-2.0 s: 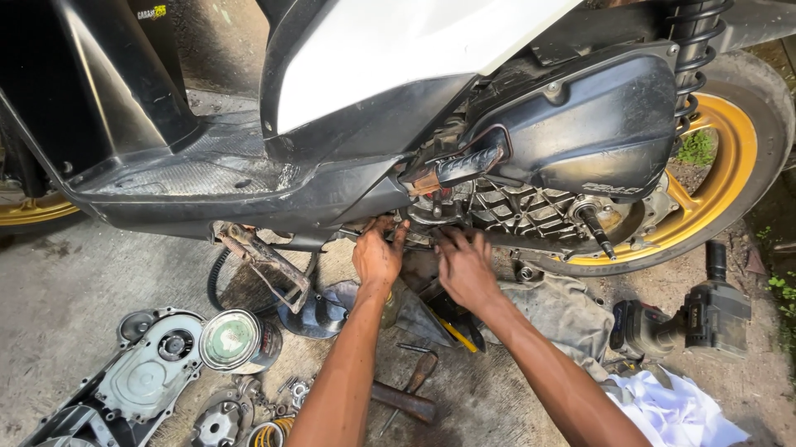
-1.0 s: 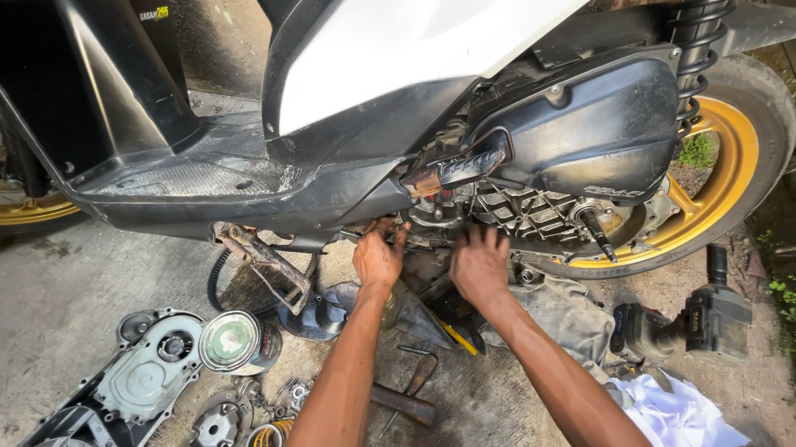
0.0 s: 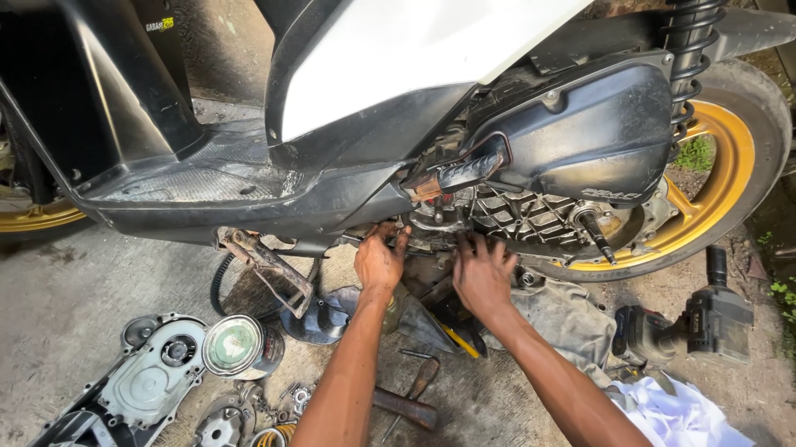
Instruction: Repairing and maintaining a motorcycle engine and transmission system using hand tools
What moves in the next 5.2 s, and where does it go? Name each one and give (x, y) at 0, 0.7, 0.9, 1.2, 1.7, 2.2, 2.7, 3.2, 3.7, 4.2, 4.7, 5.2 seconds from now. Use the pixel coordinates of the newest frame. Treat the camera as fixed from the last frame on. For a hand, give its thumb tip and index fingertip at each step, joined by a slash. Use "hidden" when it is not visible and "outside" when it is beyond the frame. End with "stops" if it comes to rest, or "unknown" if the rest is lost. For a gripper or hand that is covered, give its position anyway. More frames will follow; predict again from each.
right hand: (461, 257)/(461, 241) (460, 250)/(467, 230) (462, 258)/(464, 241) (462, 255)/(465, 238) (452, 258)/(449, 240) (457, 251)/(459, 234) (459, 243)/(462, 225) (458, 237)/(452, 229) (463, 234)/(460, 224) (464, 247)/(461, 238) (461, 244)/(458, 233) (454, 248)/(452, 236)

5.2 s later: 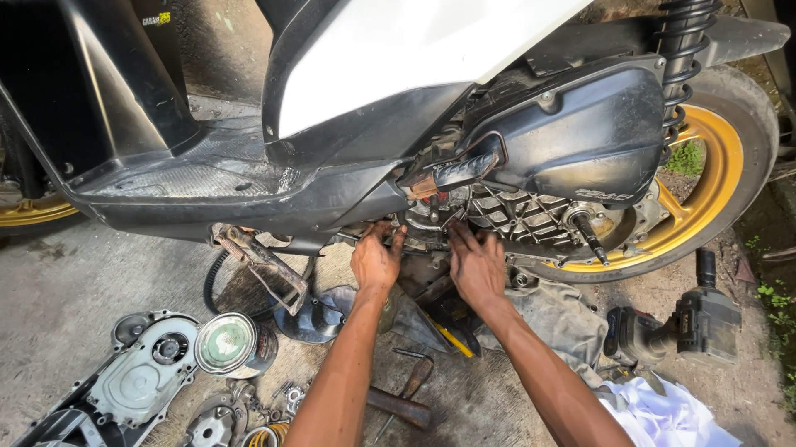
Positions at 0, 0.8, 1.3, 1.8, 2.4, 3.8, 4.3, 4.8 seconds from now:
right hand: (451, 246)/(449, 234) (454, 239)/(456, 233) (463, 242)/(461, 231) (470, 234)/(473, 229) (463, 242)/(463, 230) (464, 231)/(466, 226) (460, 237)/(462, 231) (462, 239)/(461, 229)

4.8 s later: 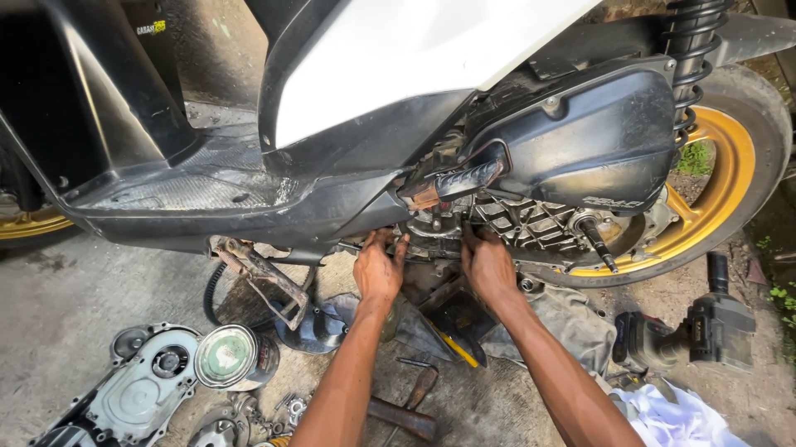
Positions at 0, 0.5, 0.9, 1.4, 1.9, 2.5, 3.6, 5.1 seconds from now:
left hand: (406, 237)/(395, 241) (404, 237)/(395, 240) (405, 237)/(394, 241) (405, 237)/(395, 241) (406, 237)/(396, 241) (406, 237)/(397, 242) (404, 238)/(396, 242) (438, 278)/(439, 270)
right hand: (464, 245)/(463, 234) (463, 237)/(463, 230) (467, 234)/(466, 231) (468, 241)/(466, 236) (469, 240)/(467, 236) (466, 246)/(466, 241) (456, 248)/(455, 245) (453, 278)/(451, 288)

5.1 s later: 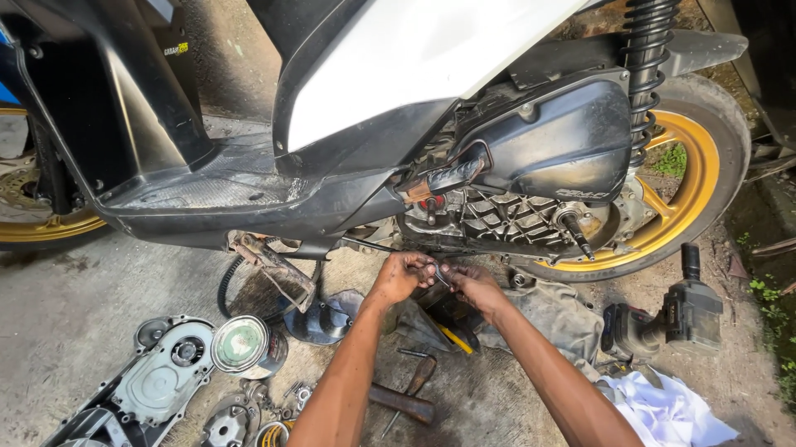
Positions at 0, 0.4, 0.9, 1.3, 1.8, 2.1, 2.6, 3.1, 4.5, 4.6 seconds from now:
black cable with metal fitting: (396, 252) (395, 253) (391, 250) (397, 238) (391, 236) (388, 234) (389, 235) (390, 235) (394, 241) (395, 240)
left hand: (432, 270)/(433, 264) (435, 263)/(431, 260) (427, 266)/(434, 255) (396, 226)/(387, 219) (399, 219)/(397, 223) (397, 218)/(396, 223) (398, 222)/(397, 226) (398, 221)/(397, 227) (397, 237)/(399, 226) (399, 230)/(404, 223)
right hand: (445, 269)/(444, 279) (433, 276)/(440, 268) (436, 275)/(440, 264) (422, 228)/(432, 228) (416, 206)/(460, 206) (414, 212)/(458, 205) (419, 212)/(459, 207) (416, 218)/(458, 208) (413, 261)/(408, 254) (414, 253)/(410, 247)

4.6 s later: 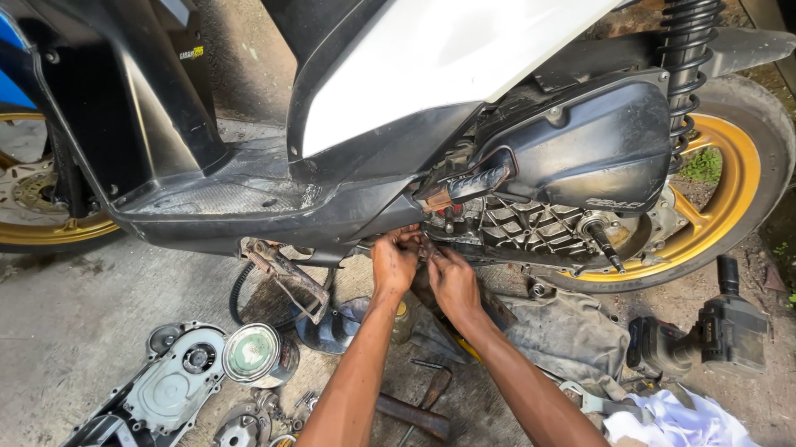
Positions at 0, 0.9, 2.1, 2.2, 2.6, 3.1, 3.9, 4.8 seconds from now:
black cable with metal fitting: (412, 250) (403, 240) (401, 240) stops
left hand: (416, 239)/(421, 232) (413, 228)/(414, 228) (415, 231)/(405, 229) stops
right hand: (432, 263)/(427, 256) (425, 232)/(426, 225) (423, 237)/(424, 229) (423, 237)/(424, 235) (422, 236)/(423, 234) (422, 227)/(421, 228) stops

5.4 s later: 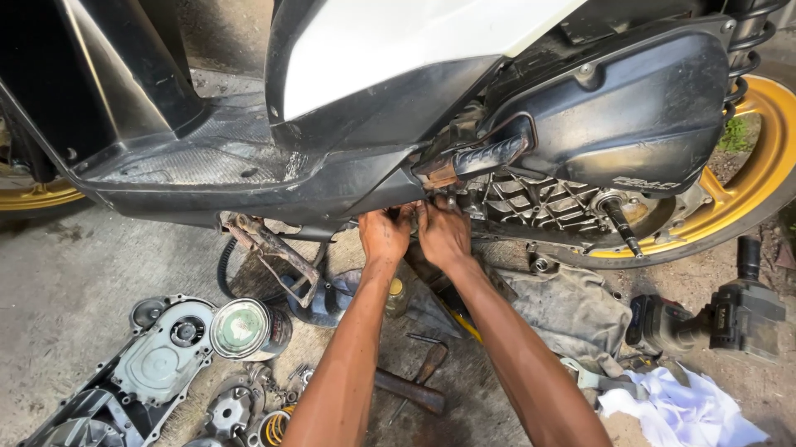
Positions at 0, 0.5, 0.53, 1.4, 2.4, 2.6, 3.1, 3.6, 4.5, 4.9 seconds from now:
right hand: (420, 206)/(420, 209) (421, 205)/(421, 211) (422, 206)/(422, 209) (423, 208)/(425, 207) (438, 215)/(440, 205) (436, 219)/(438, 207) (427, 213)/(434, 207) (424, 210)/(428, 214) (421, 211)/(423, 217) (422, 206)/(429, 211)

